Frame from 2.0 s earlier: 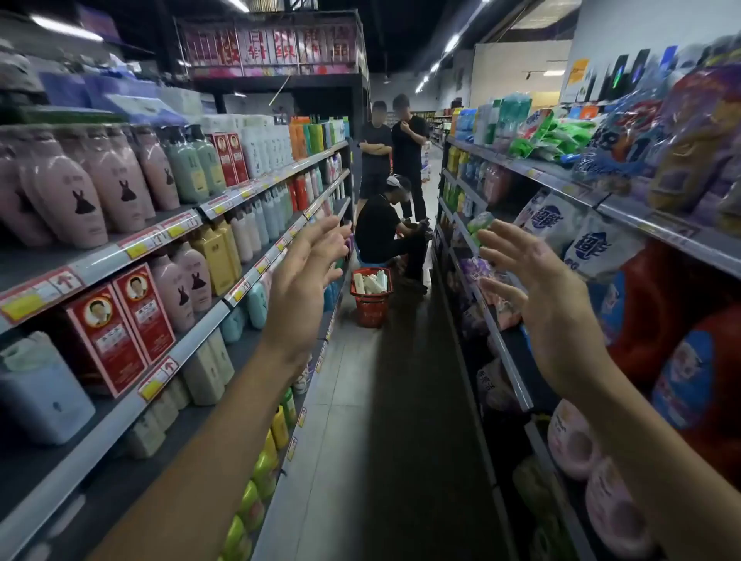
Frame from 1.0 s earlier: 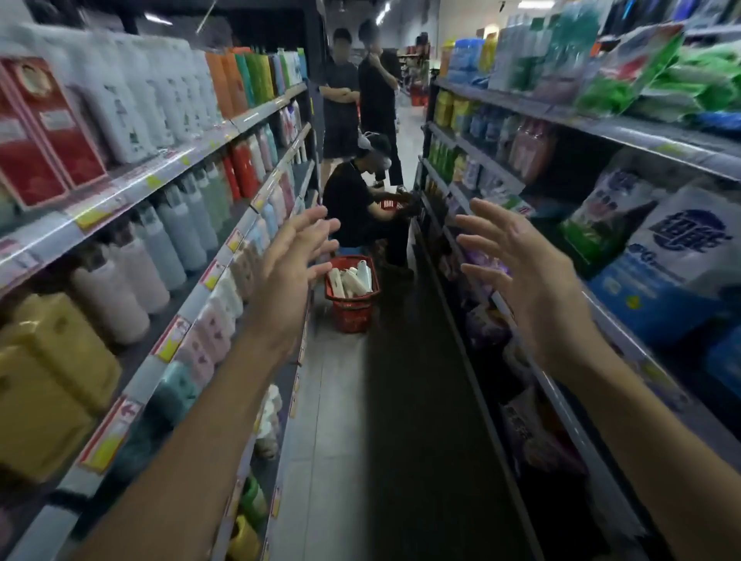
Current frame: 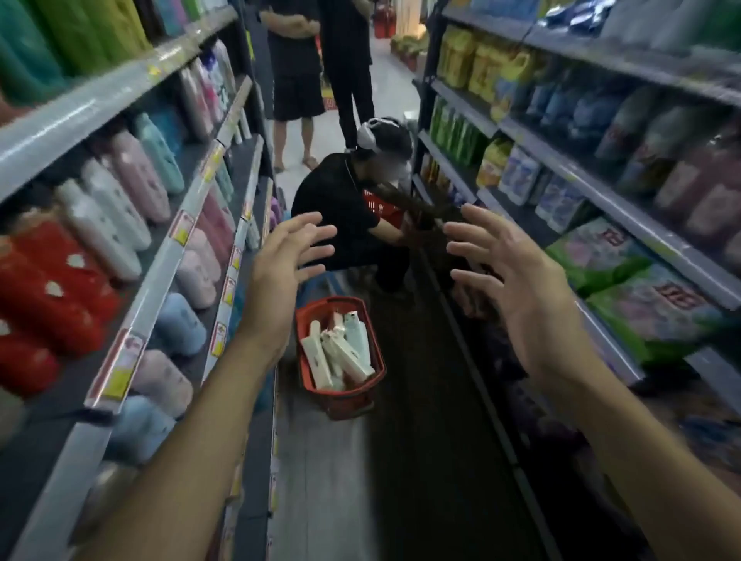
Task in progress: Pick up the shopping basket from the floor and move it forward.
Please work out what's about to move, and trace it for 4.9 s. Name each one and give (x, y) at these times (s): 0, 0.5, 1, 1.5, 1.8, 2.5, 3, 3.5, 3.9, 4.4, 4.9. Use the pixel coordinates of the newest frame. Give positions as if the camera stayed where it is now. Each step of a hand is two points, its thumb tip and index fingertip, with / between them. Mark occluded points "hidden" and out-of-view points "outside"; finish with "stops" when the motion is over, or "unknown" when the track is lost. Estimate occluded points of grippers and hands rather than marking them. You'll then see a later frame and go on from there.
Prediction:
red shopping basket: (339, 356) (339, 356) (339, 356) (333, 359) (335, 371) (331, 373) (351, 386) (368, 377) (402, 381) (438, 438) (460, 560)
left hand: (307, 229)/(323, 216) (331, 172)/(337, 172) (341, 256)/(340, 251) (337, 302)/(338, 293) (330, 308)/(334, 301) (311, 306)/(318, 307) (323, 315)/(327, 316) (341, 306)/(344, 305) (384, 298)/(387, 295) (458, 346)/(455, 345) (537, 462)/(538, 459)
right hand: (504, 231)/(464, 208) (414, 164)/(401, 158) (382, 258)/(380, 258) (353, 377)/(358, 393) (345, 395)/(351, 407) (360, 391)/(364, 400) (396, 398)/(398, 399) (421, 403)/(422, 408) (451, 422)/(452, 430) (469, 511)/(470, 519) outside

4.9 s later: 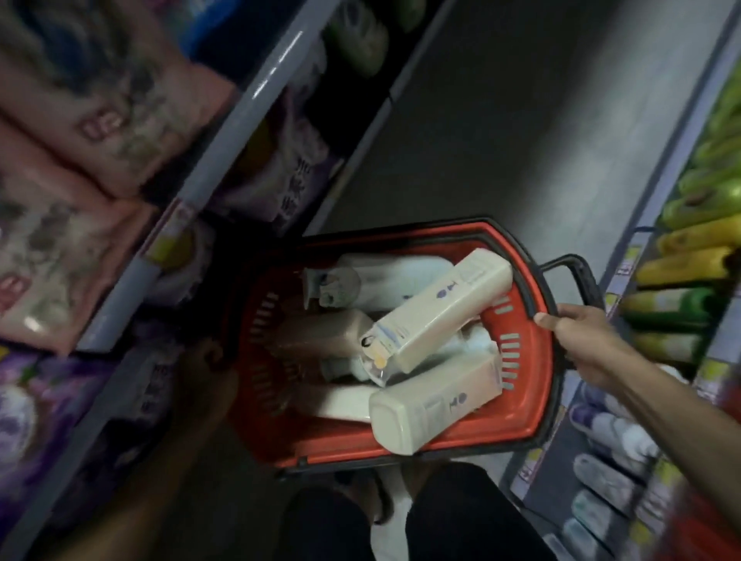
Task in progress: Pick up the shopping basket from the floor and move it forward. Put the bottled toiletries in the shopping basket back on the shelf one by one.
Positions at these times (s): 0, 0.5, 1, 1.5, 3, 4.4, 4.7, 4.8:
red shopping basket: (391, 347) (536, 150) outside outside outside outside stops
left hand: (232, 366)/(227, 371) (377, 98)/(385, 68) outside outside outside unknown
right hand: (536, 316)/(529, 320) (687, 201)/(673, 213) outside outside outside unknown

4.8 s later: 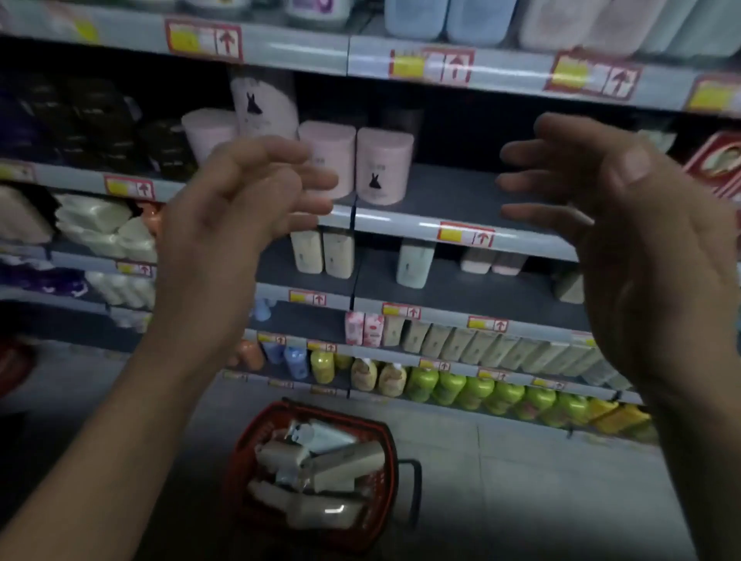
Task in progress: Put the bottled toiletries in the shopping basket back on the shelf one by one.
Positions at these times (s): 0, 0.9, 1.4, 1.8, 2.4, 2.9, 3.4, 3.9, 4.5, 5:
tall square cream bottle with orange tag: (344, 466) (344, 466) (336, 466) (337, 464) (336, 418) (302, 367) (316, 349) (334, 304) (292, 308) (346, 337)
left hand: (282, 173)/(304, 155) (302, 394)/(302, 383) (309, 467)/(311, 450) (314, 466)/(314, 450) (338, 423)/(319, 400) (303, 361)/(291, 328) (308, 314)/(309, 294) (332, 326)/(320, 289) (289, 292)/(307, 294) (331, 348)/(341, 314)
right hand: (636, 135)/(557, 115) (331, 442)/(336, 419) (347, 479)/(339, 445) (343, 482)/(340, 442) (327, 428)/(341, 429) (304, 397)/(311, 355) (318, 369)/(316, 335) (306, 322)/(352, 305) (290, 326)/(317, 306) (336, 356)/(356, 334)

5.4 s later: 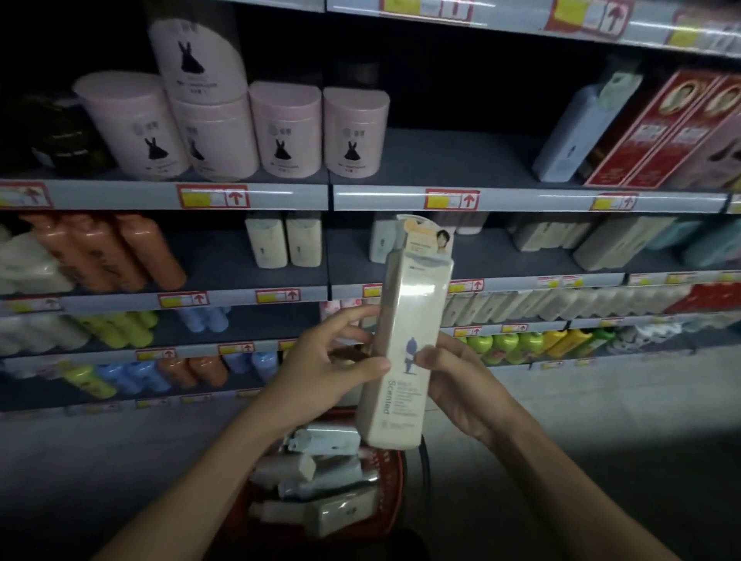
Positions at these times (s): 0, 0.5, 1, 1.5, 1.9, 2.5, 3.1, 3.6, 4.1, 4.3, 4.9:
tall square cream bottle with orange tag: (408, 340) (306, 366) (250, 360) (268, 371) (267, 356) (273, 352) (235, 319) (209, 273) (204, 249) (202, 240) (214, 236)
left hand: (384, 365)/(383, 309) (314, 415)/(295, 353) (260, 388)/(251, 346) (266, 383)/(268, 357) (264, 360)/(266, 340) (274, 365)/(276, 333) (242, 340)/(233, 308) (213, 294)/(202, 260) (209, 266)/(191, 233) (207, 258)/(186, 224) (219, 258)/(206, 238)
right hand: (415, 358)/(395, 338) (318, 388)/(311, 361) (275, 370)/(267, 357) (285, 366)/(276, 370) (289, 348)/(278, 351) (290, 342)/(281, 340) (249, 326)/(244, 308) (220, 289)/(221, 270) (213, 259)/(214, 239) (207, 253)/(212, 228) (230, 252)/(228, 245)

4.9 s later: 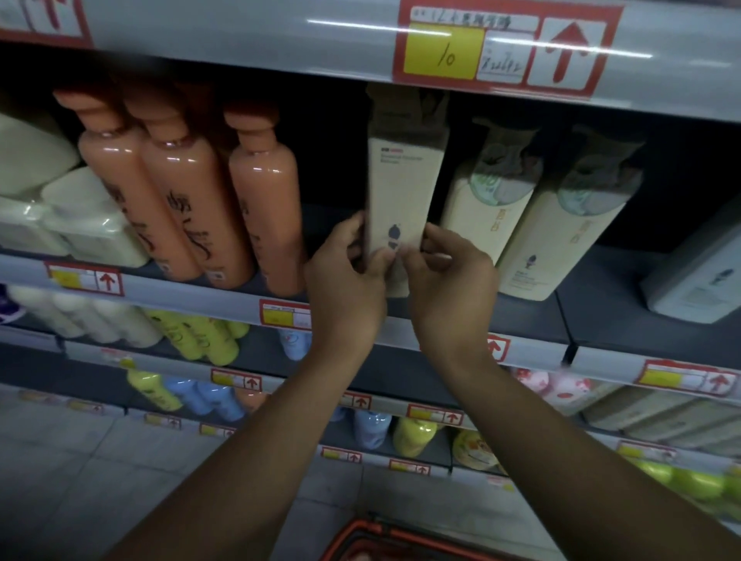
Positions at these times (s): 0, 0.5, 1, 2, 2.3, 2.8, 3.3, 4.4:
tall square cream bottle with orange tag: (401, 202) (416, 187) hidden hidden hidden hidden (415, 199) (415, 199)
cream pump bottle with round green tag: outside outside outside outside outside outside (535, 534) (554, 384)
left hand: (385, 252)/(369, 209) (405, 234)/(377, 193) (381, 471)/(369, 454) outside outside outside outside/(492, 555) (497, 455)/(497, 390)
right hand: (411, 245)/(408, 230) (442, 287)/(440, 269) (531, 494)/(511, 494) outside outside outside (529, 541)/(488, 495) (525, 416)/(547, 350)

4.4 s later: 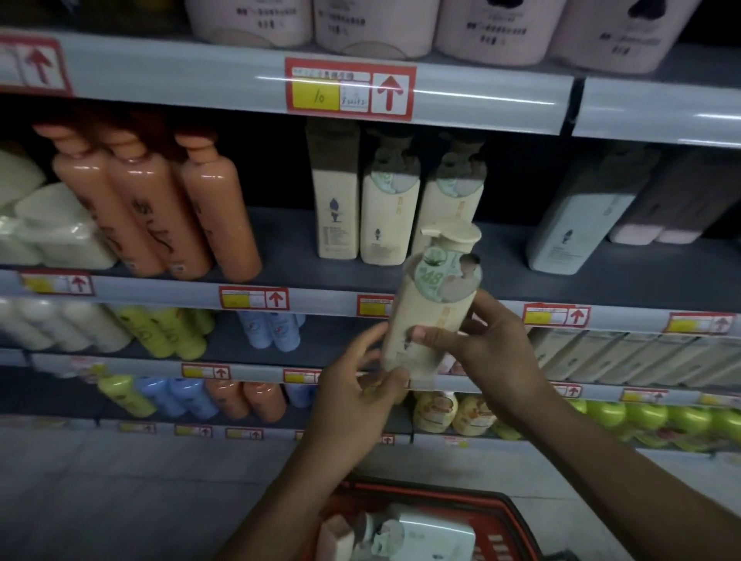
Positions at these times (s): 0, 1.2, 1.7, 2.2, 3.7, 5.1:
cream pump bottle with round green tag: (428, 310) (341, 217) (329, 218) (326, 229) stops
pale blue pump bottle with round green tag: (428, 538) (428, 538) (428, 538) (428, 538) (417, 537) outside
left hand: (401, 369)/(395, 322) (325, 293)/(311, 244) (324, 295)/(300, 240) (345, 321)/(330, 296) (404, 551)/(396, 531) outside
right hand: (416, 338)/(432, 292) (332, 241)/(361, 228) (329, 243)/(350, 237) (399, 309)/(400, 314) (419, 560)/(421, 504) outside

